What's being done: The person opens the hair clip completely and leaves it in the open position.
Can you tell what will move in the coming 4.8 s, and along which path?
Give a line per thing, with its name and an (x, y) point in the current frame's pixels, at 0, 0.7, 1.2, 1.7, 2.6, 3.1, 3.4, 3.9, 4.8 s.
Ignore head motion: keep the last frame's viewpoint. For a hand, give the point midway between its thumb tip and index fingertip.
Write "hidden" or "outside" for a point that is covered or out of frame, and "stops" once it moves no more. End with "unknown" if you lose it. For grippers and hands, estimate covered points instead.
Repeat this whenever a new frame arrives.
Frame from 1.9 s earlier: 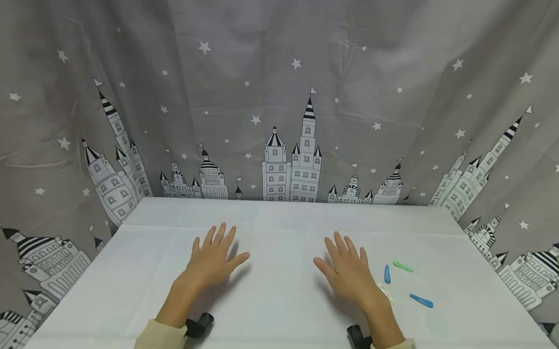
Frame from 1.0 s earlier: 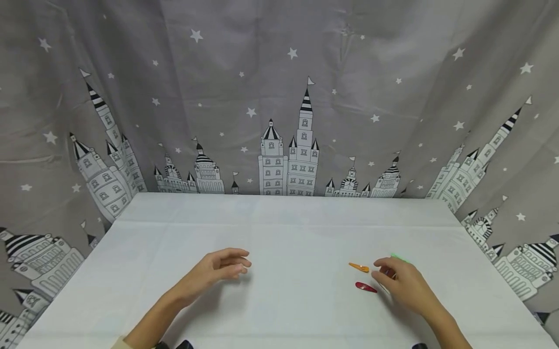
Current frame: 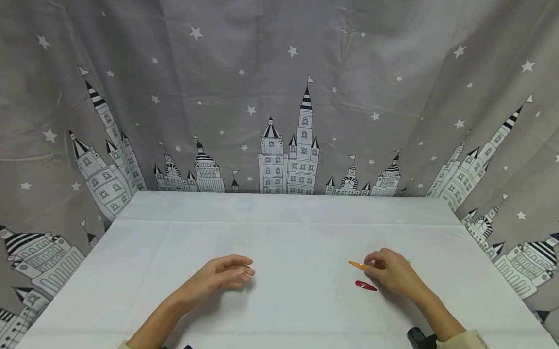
orange hair clip: (358, 266) (358, 266) (359, 266) (359, 266) (336, 267) (313, 274) (302, 276) (287, 276) (282, 271)
right hand: (353, 268) (351, 269) (353, 269) (353, 269) (328, 269) (306, 276) (295, 278) (280, 278) (275, 273)

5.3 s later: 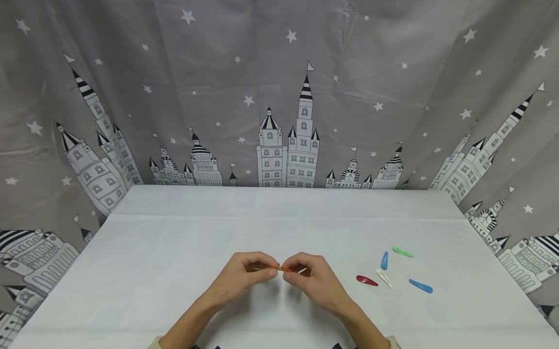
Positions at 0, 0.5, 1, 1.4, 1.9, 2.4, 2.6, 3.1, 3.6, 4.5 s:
orange hair clip: (281, 269) (281, 271) (281, 270) (281, 272) (281, 277) (281, 282) (280, 279) (280, 276) stops
left hand: (269, 269) (269, 271) (270, 272) (270, 272) (268, 279) (268, 283) (268, 281) (268, 279) (267, 275) (265, 275)
right hand: (271, 272) (271, 273) (272, 272) (272, 274) (272, 279) (273, 283) (272, 281) stops

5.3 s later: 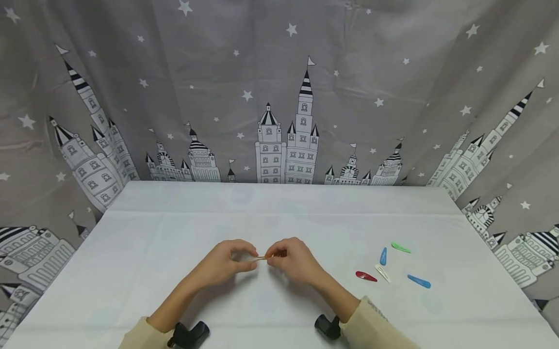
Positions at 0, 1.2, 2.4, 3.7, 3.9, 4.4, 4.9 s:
orange hair clip: (261, 258) (257, 268) stops
left hand: (248, 261) (242, 268) (240, 264) (223, 249) stops
right hand: (257, 260) (253, 268) (254, 265) (324, 264) (336, 265) (354, 270) (353, 275)

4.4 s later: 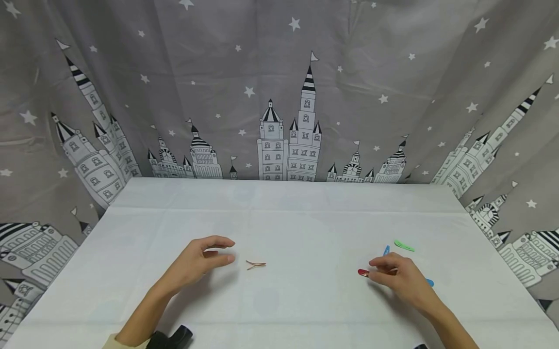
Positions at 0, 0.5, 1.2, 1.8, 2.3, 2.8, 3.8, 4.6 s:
red hair clip: (365, 273) (365, 273) (365, 275) (365, 275) (365, 274) (364, 270) (319, 268) (284, 263)
left hand: (225, 249) (227, 252) (226, 252) (226, 251) (222, 248) (223, 249) (240, 254) (265, 268)
right hand: (356, 269) (356, 274) (357, 279) (357, 279) (357, 279) (355, 274) (310, 270) (276, 266)

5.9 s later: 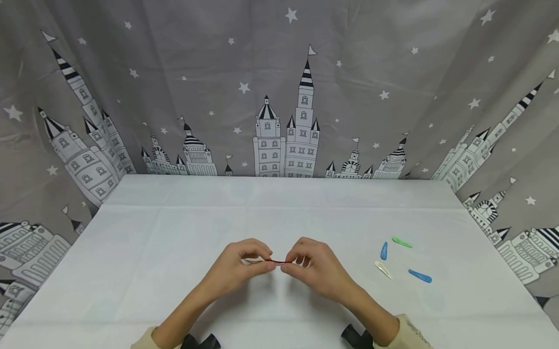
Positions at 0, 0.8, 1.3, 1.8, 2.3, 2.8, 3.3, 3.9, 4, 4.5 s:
left hand: (264, 263) (262, 266) (263, 265) (263, 268) (260, 265) (260, 262) (259, 267) (249, 271) (249, 270) (240, 260)

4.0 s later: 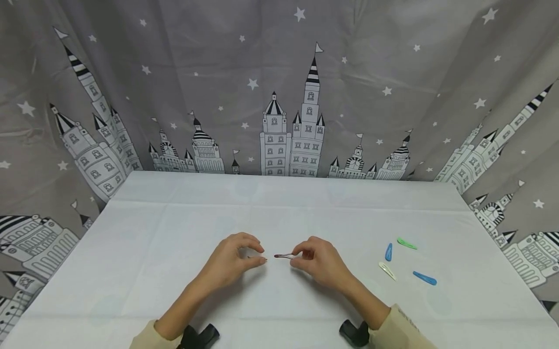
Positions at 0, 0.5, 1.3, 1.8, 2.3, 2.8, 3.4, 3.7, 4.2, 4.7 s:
left hand: (254, 257) (246, 247) (238, 243) stops
right hand: (282, 259) (283, 261) (284, 259) (282, 261) (283, 262) (283, 261) (305, 253) (325, 254) (352, 265) (369, 267)

